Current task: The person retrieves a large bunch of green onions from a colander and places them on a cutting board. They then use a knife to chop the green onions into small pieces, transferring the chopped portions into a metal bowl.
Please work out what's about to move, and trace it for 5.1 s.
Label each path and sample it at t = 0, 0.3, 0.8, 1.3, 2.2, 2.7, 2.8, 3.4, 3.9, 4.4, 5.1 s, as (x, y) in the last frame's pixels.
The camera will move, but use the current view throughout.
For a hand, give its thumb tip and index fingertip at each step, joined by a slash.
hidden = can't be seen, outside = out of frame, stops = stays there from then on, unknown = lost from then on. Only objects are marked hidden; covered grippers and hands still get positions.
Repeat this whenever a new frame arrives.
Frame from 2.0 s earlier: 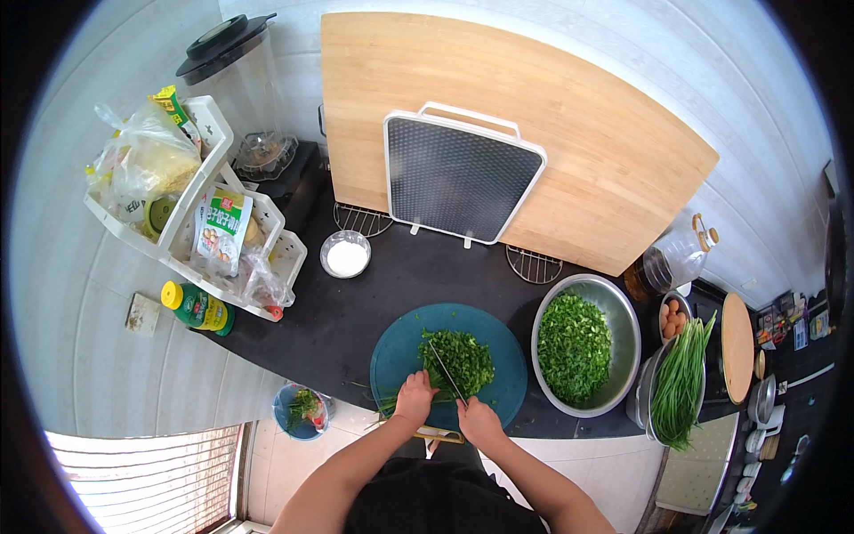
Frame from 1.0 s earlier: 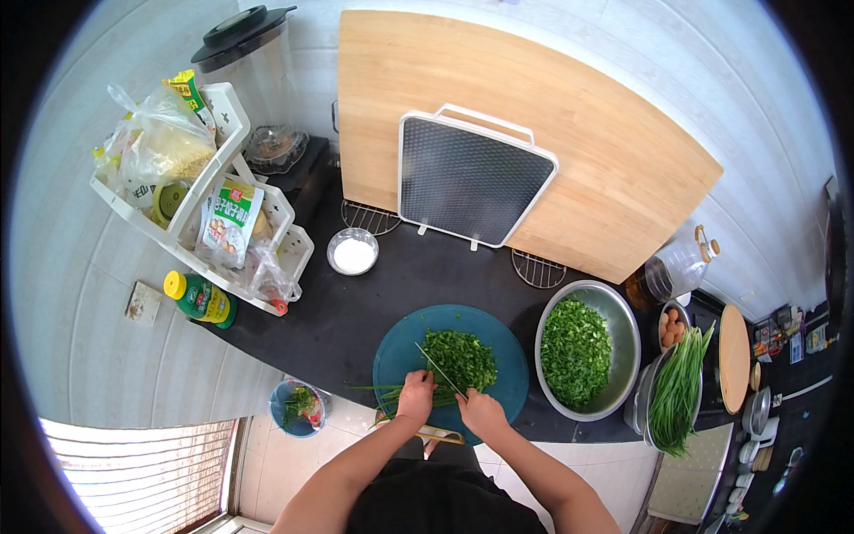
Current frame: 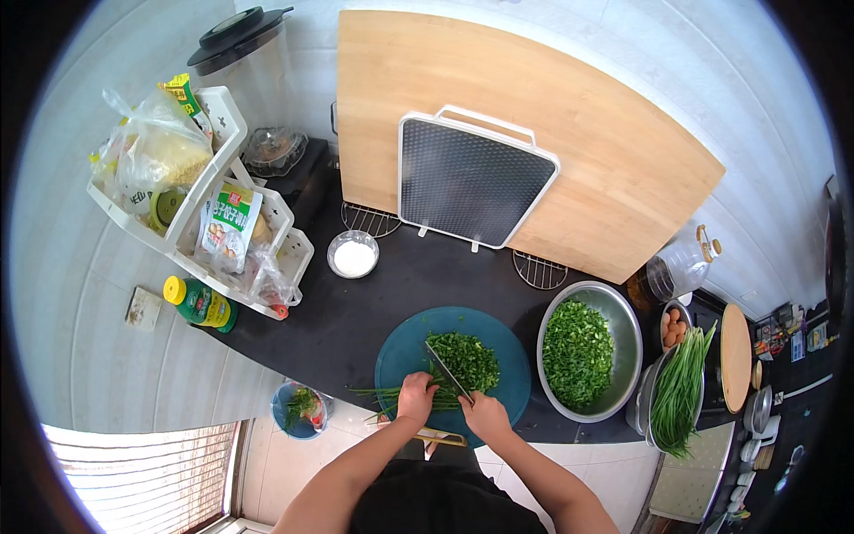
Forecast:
kitchen knife: (448, 371) (434, 369) (425, 351) (441, 372) (443, 344) (456, 383) (454, 383) (438, 358) (446, 378) (429, 362) (433, 376)
left hand: (435, 387)/(431, 377) (434, 386)/(433, 384) (435, 387)/(434, 384) (434, 392)/(432, 379) (438, 396)/(434, 379) (439, 404)/(434, 379) (438, 404)/(433, 380) (434, 404)/(434, 382) (433, 398)/(434, 385) stops
right hand: (461, 398)/(473, 407) (456, 396)/(466, 405) (444, 380)/(451, 386) (460, 399)/(472, 407) (453, 375)/(462, 379) (468, 412)/(476, 419) (467, 414)/(475, 420) (452, 389)/(461, 391) (460, 406)/(472, 416) (446, 393)/(455, 401) (454, 404)/(464, 411)

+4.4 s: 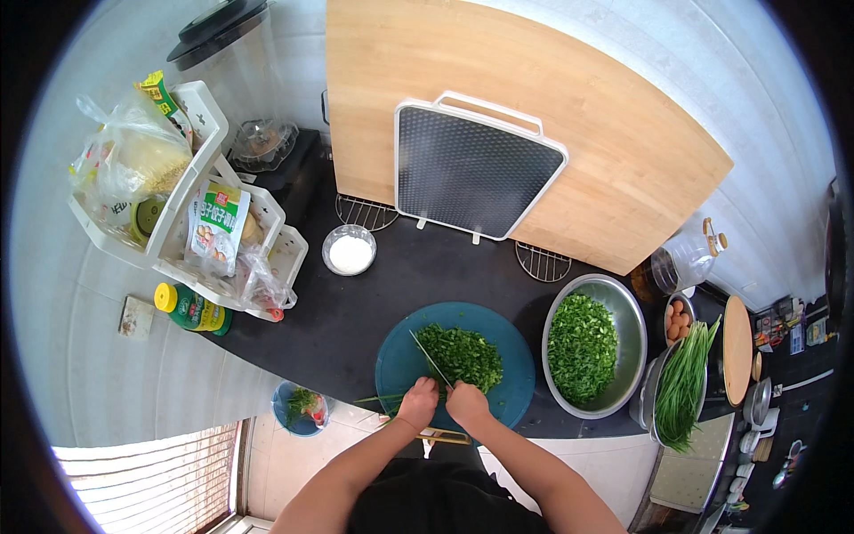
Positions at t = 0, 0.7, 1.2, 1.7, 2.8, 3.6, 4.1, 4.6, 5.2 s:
kitchen knife: (430, 358) (435, 372) (442, 359) (493, 360) (483, 372) (471, 381) (472, 378) (473, 379) (453, 382)
left hand: (432, 399)/(435, 391) (432, 396)/(437, 388) (436, 394)/(438, 382) (433, 363)/(436, 358) (420, 370)/(422, 366) (429, 377)/(432, 364) (415, 386)/(412, 386) (440, 394)/(432, 378) (431, 395)/(428, 391)
right hand: (448, 389)/(457, 397) (457, 401)/(466, 407) (453, 385)/(463, 393) (496, 393)/(503, 399) (493, 405)/(500, 413) (482, 413)/(493, 420) (484, 411)/(495, 419) (485, 413)/(495, 421) (466, 414)/(475, 419)

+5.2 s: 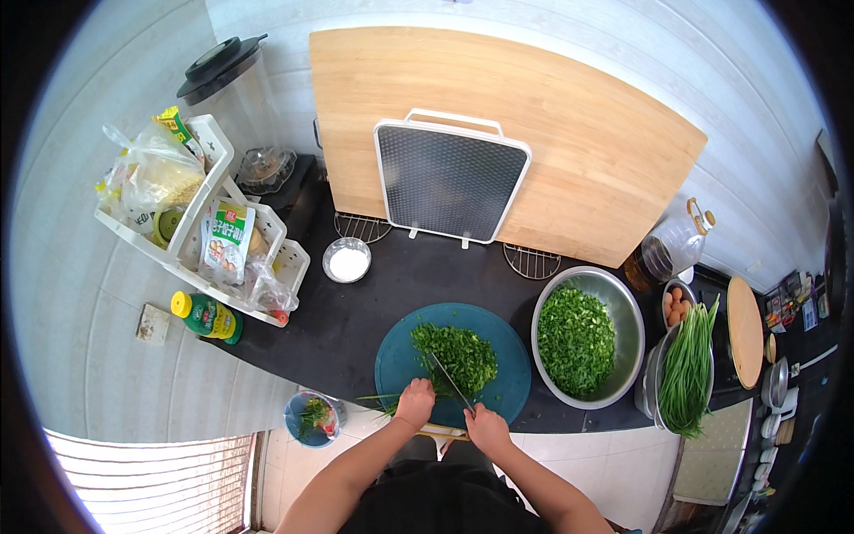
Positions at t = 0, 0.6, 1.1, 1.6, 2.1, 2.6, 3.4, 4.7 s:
kitchen knife: (451, 380) (452, 367) (440, 377) (429, 361) (461, 362) (453, 372) (424, 367) (447, 356)
left hand: (431, 396)/(429, 392) (432, 395)/(431, 394) (434, 399)/(433, 398) (434, 397)/(433, 395) (449, 400)/(435, 378) (428, 395)/(426, 379) (433, 398)/(433, 393) (433, 401)/(430, 383)
right hand: (465, 411)/(475, 417) (464, 397)/(473, 403) (459, 406)/(466, 410) (453, 395)/(459, 399) (476, 395)/(485, 400) (473, 399)/(479, 397) (447, 393)/(457, 398) (460, 388)/(469, 393)

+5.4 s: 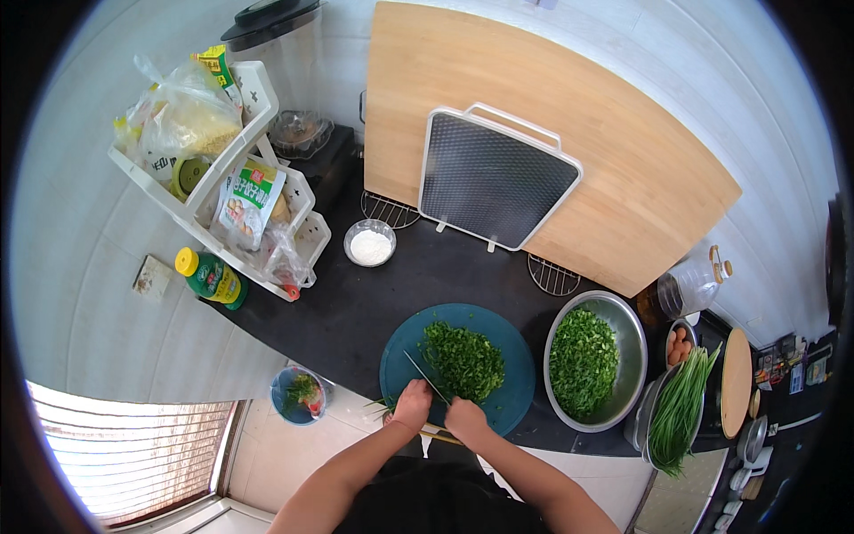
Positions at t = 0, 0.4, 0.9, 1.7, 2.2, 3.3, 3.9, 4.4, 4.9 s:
kitchen knife: (427, 378) (453, 356) (451, 377) (444, 352) (433, 381) (455, 381) (435, 381) (446, 369) (430, 383)
right hand: (447, 406)/(455, 410) (462, 390)/(468, 396) (466, 409)/(475, 414) (456, 388)/(462, 393) (456, 412)/(461, 414) (469, 411)/(478, 416) (451, 408)/(463, 416) (458, 396)/(467, 406) (447, 409)/(458, 415)

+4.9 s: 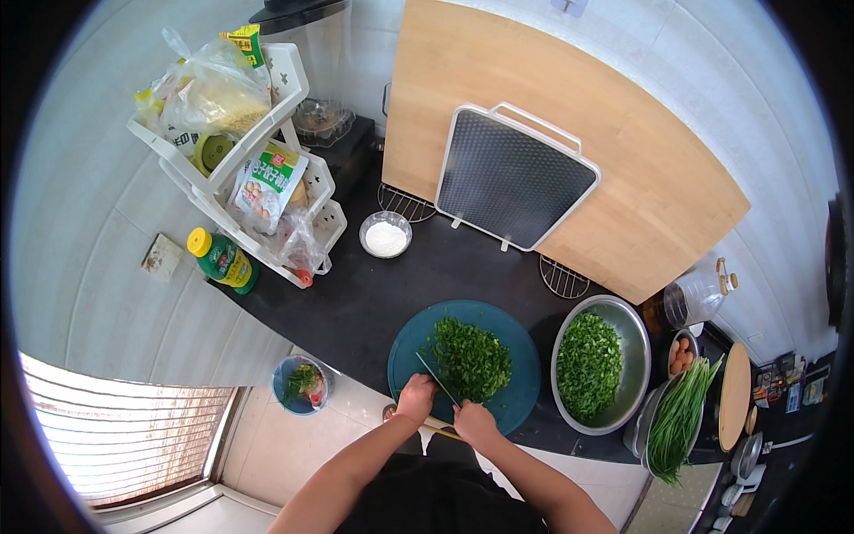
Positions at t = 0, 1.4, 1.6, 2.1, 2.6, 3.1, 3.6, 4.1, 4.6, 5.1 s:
kitchen knife: (436, 379) (423, 373) (430, 355) (458, 367) (443, 380) (450, 358) (425, 375) (441, 375) (429, 352) (440, 379)
right hand: (452, 405)/(462, 412) (446, 403)/(454, 405) (442, 389)/(451, 394) (469, 399)/(476, 406) (462, 411)/(469, 415) (459, 393)/(465, 398) (449, 409)/(455, 408) (459, 407)/(468, 411) (445, 390)/(450, 392) (456, 410)/(466, 417)

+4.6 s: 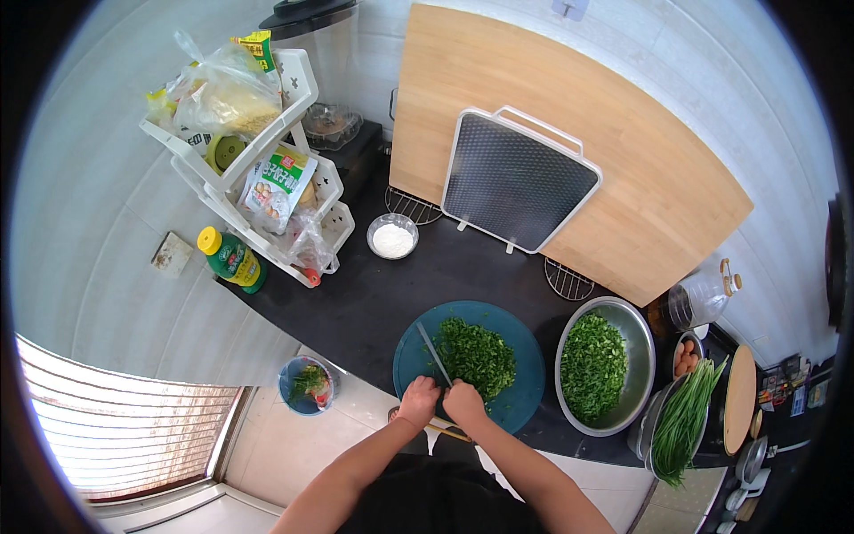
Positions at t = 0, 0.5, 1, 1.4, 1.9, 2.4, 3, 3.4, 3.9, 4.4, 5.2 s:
kitchen knife: (434, 352) (445, 379) (442, 359) (472, 367) (452, 382) (428, 380) (455, 378) (433, 393) (452, 366) (444, 391) (479, 377)
left hand: (433, 397)/(438, 391) (429, 396)/(435, 391) (430, 397)/(437, 389) (435, 387)/(435, 372) (431, 391)/(431, 389) (433, 390)/(434, 390) (430, 395)/(432, 383) (427, 395)/(430, 393) (436, 388)/(434, 387) (428, 391)/(427, 388) (426, 389)/(429, 379)
right hand: (449, 390)/(454, 392) (460, 409)/(470, 417) (452, 390)/(460, 395) (482, 405)/(493, 412) (469, 415)/(479, 423) (448, 408)/(459, 414) (468, 409)/(478, 417) (453, 419)/(465, 424) (466, 401)/(474, 409) (462, 419)/(473, 425) (489, 410)/(496, 418)

